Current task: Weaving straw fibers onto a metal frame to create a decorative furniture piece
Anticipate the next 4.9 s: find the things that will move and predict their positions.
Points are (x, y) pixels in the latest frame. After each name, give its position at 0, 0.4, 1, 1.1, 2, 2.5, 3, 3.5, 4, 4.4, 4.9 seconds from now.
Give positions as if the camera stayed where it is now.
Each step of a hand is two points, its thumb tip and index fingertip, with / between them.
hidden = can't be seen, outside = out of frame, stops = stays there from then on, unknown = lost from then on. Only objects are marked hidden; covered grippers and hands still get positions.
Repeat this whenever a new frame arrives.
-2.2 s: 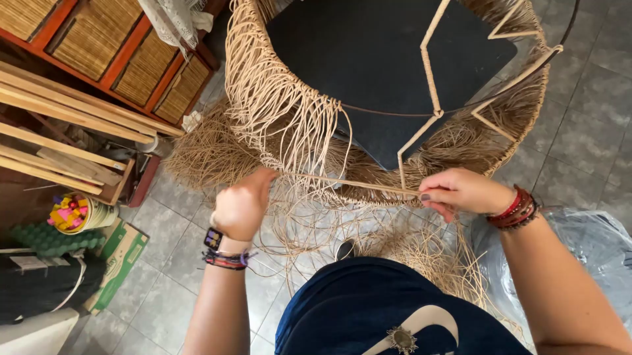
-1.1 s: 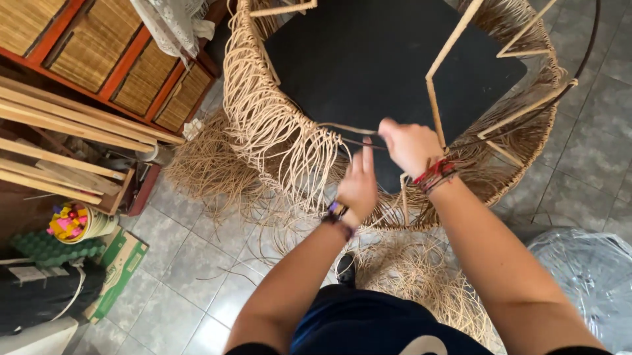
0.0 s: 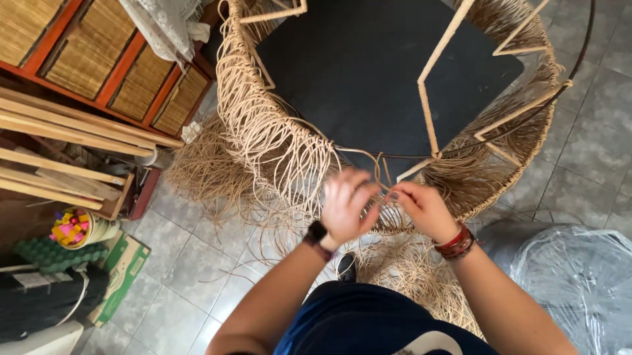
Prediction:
long tan straw strand: (381, 173) (369, 178) (363, 181) (362, 180) (358, 179) (356, 180) (358, 177) (360, 176) (358, 176) (357, 177) (346, 168)
left hand: (378, 198)/(379, 187) (373, 223)/(381, 207) (369, 267)/(370, 272) (380, 242)/(380, 248) (378, 204)/(386, 203) (374, 220)/(372, 225) (375, 234)/(374, 234) (364, 248)/(360, 256) (372, 214)/(374, 216) (346, 228)/(348, 223) (335, 169)/(351, 175)
right hand: (395, 196)/(389, 198) (375, 194)/(374, 191) (374, 192)/(369, 191) (372, 191)/(367, 190) (370, 193)/(365, 190) (368, 194)/(363, 191) (371, 196)/(365, 191) (366, 195)/(363, 190) (365, 196)/(362, 193) (360, 193)/(352, 195) (355, 185)/(352, 184)

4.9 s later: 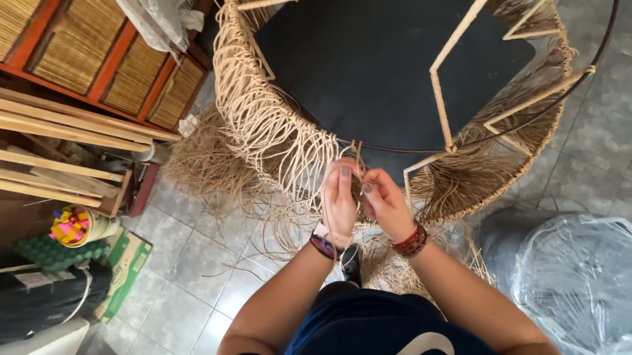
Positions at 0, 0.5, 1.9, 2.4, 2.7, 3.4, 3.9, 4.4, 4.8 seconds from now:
round metal frame with straw fringe: (283, 128) (283, 128) (283, 128) (275, 128) (272, 123) (261, 115) (286, 114) outside outside
long tan straw strand: (357, 166) (363, 156) (357, 167) (354, 174) (332, 172) hidden hidden hidden hidden
left hand: (345, 168)/(362, 174) (348, 101)/(350, 127) (356, 182)/(356, 202) (367, 222)/(369, 225) (343, 237)/(350, 209) (243, 179)/(232, 164) (293, 219)/(290, 212) (433, 283)/(443, 282) (467, 351)/(473, 351)
right hand: (365, 183)/(362, 182) (382, 183)/(374, 177) (359, 220)/(357, 220) (357, 150)/(357, 145) (331, 141)/(333, 139) (332, 136)/(331, 134) (363, 165)/(362, 135) (476, 334)/(489, 310) outside/(485, 348)

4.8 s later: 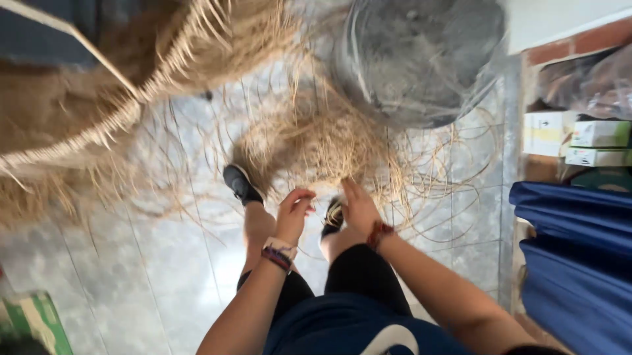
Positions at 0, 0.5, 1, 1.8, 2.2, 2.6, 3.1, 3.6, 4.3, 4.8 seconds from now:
long tan straw strand: hidden hidden (323, 160) (413, 275) (422, 204) (418, 284) (428, 270) (407, 222) (441, 291) (434, 308)
left hand: (307, 199)/(312, 195) (314, 212)/(320, 210) (323, 207)/(331, 208) (365, 228)/(395, 233) (397, 303)/(386, 298) (384, 224)/(396, 205) (416, 346)/(421, 337) (423, 260)/(437, 257) (425, 268)/(433, 245) (380, 277)/(383, 252)
right hand: (343, 204)/(341, 181) (326, 166)/(333, 156) (328, 169)/(329, 170) (441, 277)/(429, 268) (458, 156)/(433, 158) (438, 339)/(435, 344) (427, 189)/(421, 196) (434, 304)/(429, 316) (442, 311)/(427, 325) (453, 224)/(456, 240)

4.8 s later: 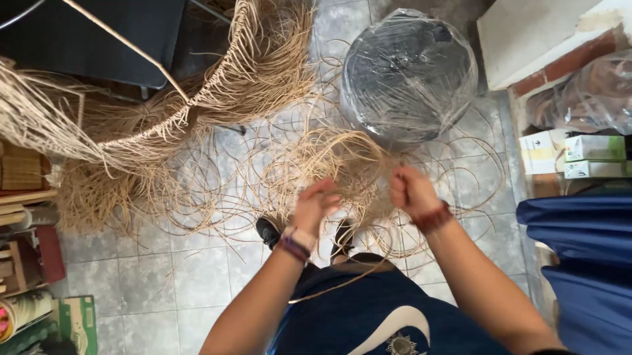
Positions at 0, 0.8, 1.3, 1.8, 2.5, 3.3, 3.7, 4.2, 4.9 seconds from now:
long tan straw strand: (380, 232) (358, 261) (369, 276) (363, 266) (339, 166) (314, 142) (335, 141) (325, 185) (321, 197)
left hand: (328, 192)/(334, 178) (335, 196)/(343, 188) (364, 216)/(376, 213) (374, 219)/(382, 218) (331, 143)/(339, 147) (324, 152)/(338, 151) (348, 208)/(355, 202) (307, 161)/(326, 150) (233, 198)/(220, 199)
right hand: (395, 168)/(398, 180) (384, 177)/(383, 184) (400, 165)/(393, 164) (383, 164)/(381, 168) (350, 192)/(352, 205) (358, 211)/(356, 219) (331, 147)/(318, 159) (331, 205)/(328, 225) (373, 192)/(372, 200)

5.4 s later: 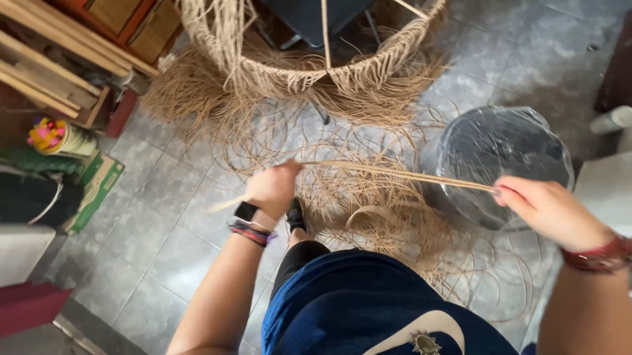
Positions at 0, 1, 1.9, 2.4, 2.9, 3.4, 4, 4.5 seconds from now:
long tan straw strand: (395, 174) (366, 176) (324, 195) (317, 170) (344, 161) (325, 162) (320, 186) (331, 151)
left hand: (293, 180)/(298, 173) (326, 185)/(320, 197) (304, 185)/(301, 200) (242, 198)/(244, 200) (319, 186)/(322, 187) (297, 196)/(297, 199) (268, 194)/(267, 194) (276, 164)/(280, 159)
right hand: (493, 194)/(492, 205) (408, 172)/(400, 167) (351, 187)/(323, 148) (386, 158)/(378, 156) (375, 138)/(363, 129) (358, 142)/(347, 150) (372, 177)/(369, 182) (383, 149)/(383, 149)

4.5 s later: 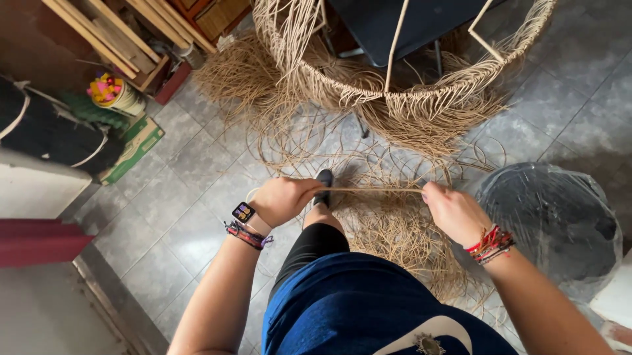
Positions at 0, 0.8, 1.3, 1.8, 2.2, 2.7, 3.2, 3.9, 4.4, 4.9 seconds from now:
long tan straw strand: (373, 189) outside outside outside outside outside outside outside (353, 14) (348, 1)
left hand: (316, 191)/(321, 186) (355, 3)/outside outside (359, 18)/(359, 17) outside (346, 11)/(345, 22) (346, 41)/(338, 56) (357, 61)/(357, 65) (361, 92)/(359, 97) (342, 42)/(352, 49)
right hand: (427, 199)/(427, 199) outside outside (368, 17)/(362, 17) outside (362, 8)/(359, 7) outside outside outside/(356, 3) (354, 2)/(352, 4)

